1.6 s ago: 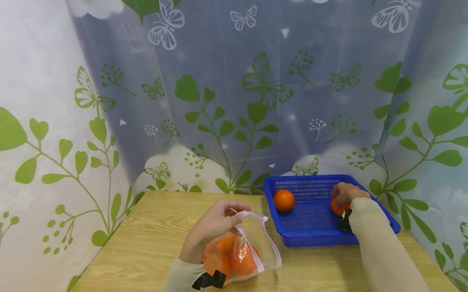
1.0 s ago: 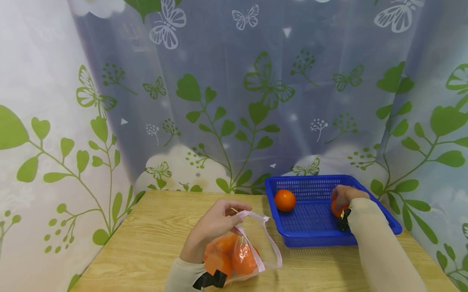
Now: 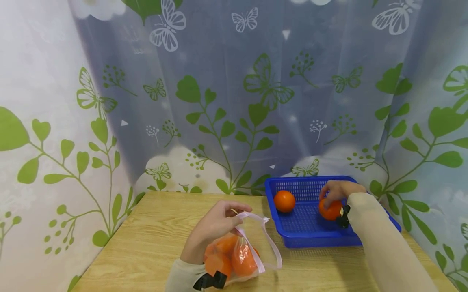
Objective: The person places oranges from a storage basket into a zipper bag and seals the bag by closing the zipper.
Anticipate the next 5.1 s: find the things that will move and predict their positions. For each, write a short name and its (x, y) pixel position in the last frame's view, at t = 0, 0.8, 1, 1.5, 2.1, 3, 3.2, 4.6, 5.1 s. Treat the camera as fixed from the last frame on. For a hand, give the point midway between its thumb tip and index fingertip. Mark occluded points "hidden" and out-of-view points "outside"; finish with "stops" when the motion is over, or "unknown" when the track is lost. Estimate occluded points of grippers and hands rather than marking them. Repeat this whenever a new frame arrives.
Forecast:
orange: (331, 208) (318, 203) (315, 202) (310, 201) (305, 206) (297, 214) (296, 215) (289, 220) (283, 222)
right hand: (319, 201) (308, 197) (304, 197) (301, 194) (298, 200) (292, 206) (291, 208) (286, 214) (280, 216)

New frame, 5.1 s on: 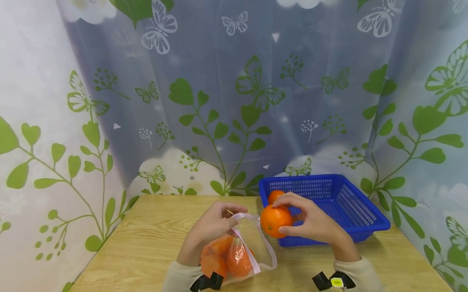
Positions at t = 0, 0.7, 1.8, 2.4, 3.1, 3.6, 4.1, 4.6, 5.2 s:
orange: (276, 221) (267, 230) (258, 237) (255, 236) (251, 235) (249, 235) (246, 234) stops
right hand: (273, 214) (264, 224) (254, 232) (249, 232) (249, 229) (252, 228) (253, 236) (251, 238) (250, 239)

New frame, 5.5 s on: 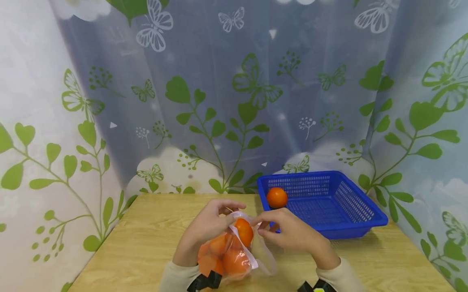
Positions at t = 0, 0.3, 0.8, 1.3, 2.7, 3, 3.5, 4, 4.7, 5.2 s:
right hand: (254, 225) (261, 217) (267, 208) (274, 193) (275, 188) (273, 190) stops

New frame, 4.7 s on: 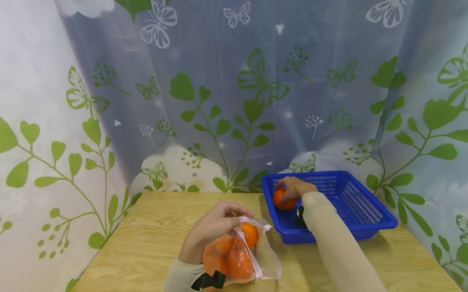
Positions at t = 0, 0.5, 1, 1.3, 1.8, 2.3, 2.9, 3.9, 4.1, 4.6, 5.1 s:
orange: (284, 199) (284, 195) (281, 191) (280, 189) (278, 188) (273, 188) (268, 193) (268, 197) (269, 199) (271, 206) (271, 213)
right hand: (276, 194) (277, 191) (275, 188) (275, 185) (273, 185) (269, 186) (264, 192) (264, 195) (265, 198) (267, 204) (267, 211)

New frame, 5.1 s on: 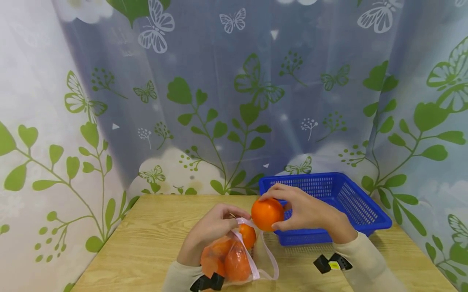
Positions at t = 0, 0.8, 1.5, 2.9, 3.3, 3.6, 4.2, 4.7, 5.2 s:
orange: (268, 214) (269, 224) (269, 234) (263, 245) (262, 248) (259, 251) (254, 253) (257, 256) (262, 262)
right hand: (263, 212) (266, 221) (265, 228) (261, 240) (259, 242) (256, 246) (253, 249) (255, 242) (259, 234)

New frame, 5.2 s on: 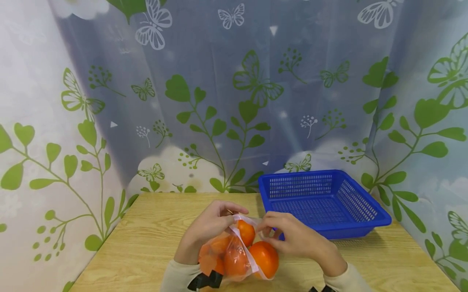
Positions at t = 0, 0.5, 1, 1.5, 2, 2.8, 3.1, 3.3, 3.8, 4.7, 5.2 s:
orange: (244, 233) (241, 233) (237, 232) (243, 224) (248, 215) (252, 211) (252, 210) (253, 211) (255, 217) (250, 218) (249, 221)
orange: (262, 260) (260, 260) (257, 260) (249, 253) (240, 234) (218, 240) (215, 236) (212, 232) (205, 224) hidden hidden
clear zipper bag with pink trim: (236, 251) (235, 250) (233, 250) (236, 243) (233, 236) (236, 230) (234, 229) (232, 226) (229, 225) (231, 228) (231, 231)
left hand: (243, 212) (239, 210) (229, 201) (220, 196) (212, 189) (207, 214) (201, 211) (194, 210) (185, 197) (247, 186) (255, 191)
right hand: (259, 232) (257, 226) (258, 218) (261, 205) (261, 192) (259, 182) (260, 180) (263, 179) (269, 186) (258, 188) (255, 193)

